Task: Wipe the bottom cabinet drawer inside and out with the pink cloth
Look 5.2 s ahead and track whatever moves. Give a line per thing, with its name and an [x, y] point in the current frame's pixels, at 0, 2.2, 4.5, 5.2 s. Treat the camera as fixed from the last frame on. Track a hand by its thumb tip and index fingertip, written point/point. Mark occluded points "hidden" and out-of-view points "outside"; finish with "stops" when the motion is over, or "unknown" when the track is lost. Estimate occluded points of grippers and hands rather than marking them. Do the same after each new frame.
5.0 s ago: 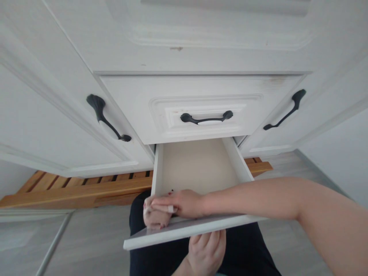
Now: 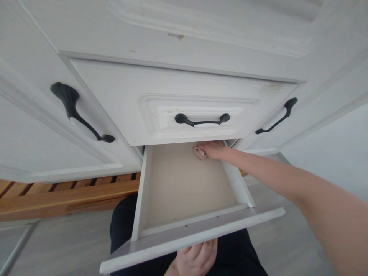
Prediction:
pink cloth with red print: hidden [224, 204] [289, 219] [216, 182]
white drawer with black handle: [193, 216] [189, 217] [202, 185] [191, 160]
left hand: [210, 244]/[214, 240] [214, 242]/[216, 236] [202, 197]/[206, 185] [196, 170]/[200, 157]

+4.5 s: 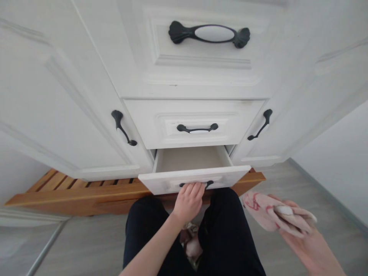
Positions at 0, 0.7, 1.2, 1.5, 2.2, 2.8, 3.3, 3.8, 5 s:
pink cloth with red print: [278, 215] [210, 179] [169, 158] [145, 164] [216, 159] [192, 178] [159, 160] [168, 173] [236, 177]
white drawer with black handle: [194, 176] [192, 159] stops
left hand: [201, 195]/[205, 185] [196, 172]/[200, 161] [197, 240]/[200, 219] [188, 230]/[191, 226] [186, 224]/[188, 222] [189, 222]/[188, 222] [188, 220]/[188, 221] [186, 222]/[187, 222] [182, 226]/[187, 226]

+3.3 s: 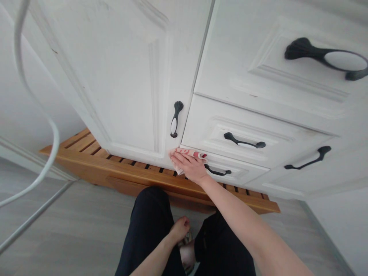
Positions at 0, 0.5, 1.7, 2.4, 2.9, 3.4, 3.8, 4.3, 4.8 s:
pink cloth with red print: [186, 159] [188, 173] [254, 200] [236, 233] [232, 243] [226, 259] outside [238, 257] [213, 218]
left hand: [190, 225]/[189, 226] [187, 227]/[188, 227] [182, 230]/[186, 231] [214, 223]/[218, 225] [224, 257]/[213, 223] [224, 262]/[218, 235] [226, 271]/[218, 243] [224, 241]/[217, 228] [216, 215]/[209, 204]
right hand: [184, 167]/[172, 159] [178, 183]/[175, 176] [262, 204]/[253, 194] [250, 230]/[234, 224] [240, 251]/[234, 220] outside/[231, 240] [281, 269]/[259, 245] [267, 254]/[244, 237] unknown

